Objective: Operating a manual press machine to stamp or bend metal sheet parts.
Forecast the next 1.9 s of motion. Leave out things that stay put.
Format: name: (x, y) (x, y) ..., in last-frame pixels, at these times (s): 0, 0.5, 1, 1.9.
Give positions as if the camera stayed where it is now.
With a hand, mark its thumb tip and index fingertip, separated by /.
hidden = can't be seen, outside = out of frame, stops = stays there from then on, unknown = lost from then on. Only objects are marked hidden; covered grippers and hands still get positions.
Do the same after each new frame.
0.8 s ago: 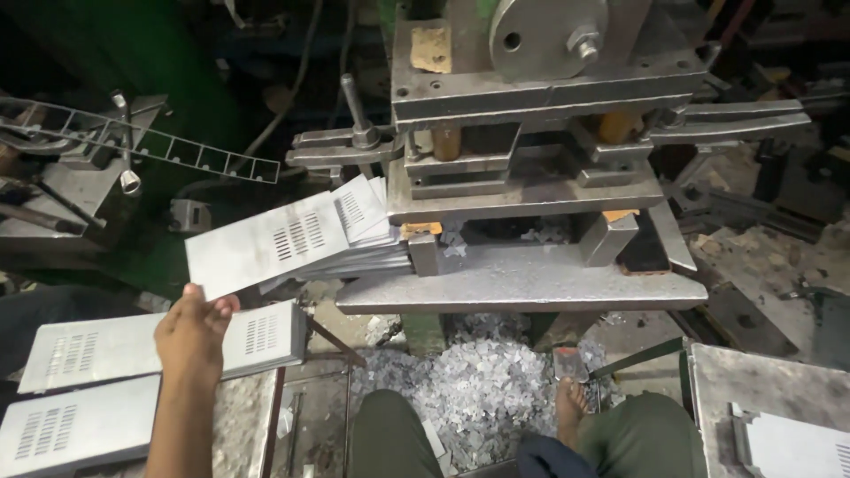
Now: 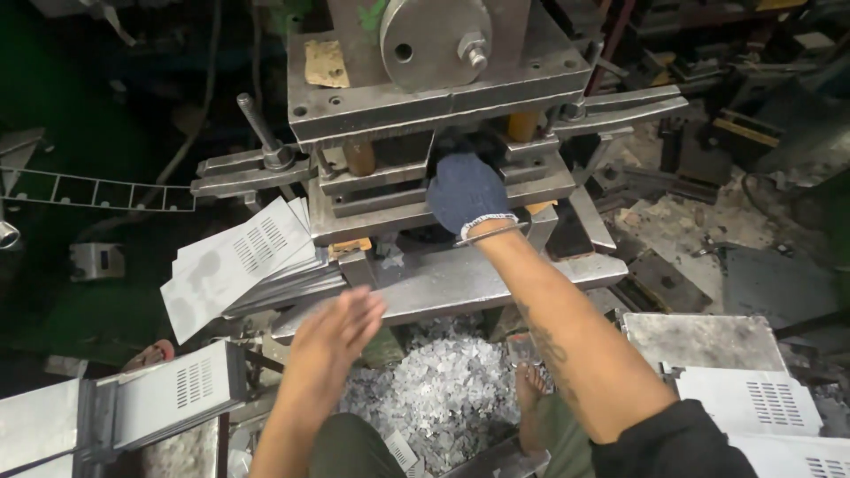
slotted metal sheet with notched corners: (466, 149) (469, 146) (462, 153) (452, 293)
left hand: (338, 300)/(361, 295) (172, 360)/(207, 362) (173, 317)/(183, 317) (164, 340)/(173, 342)
right hand: (441, 178)/(448, 178) (448, 175)/(454, 178) (455, 169)/(457, 173) (460, 318)/(453, 306)

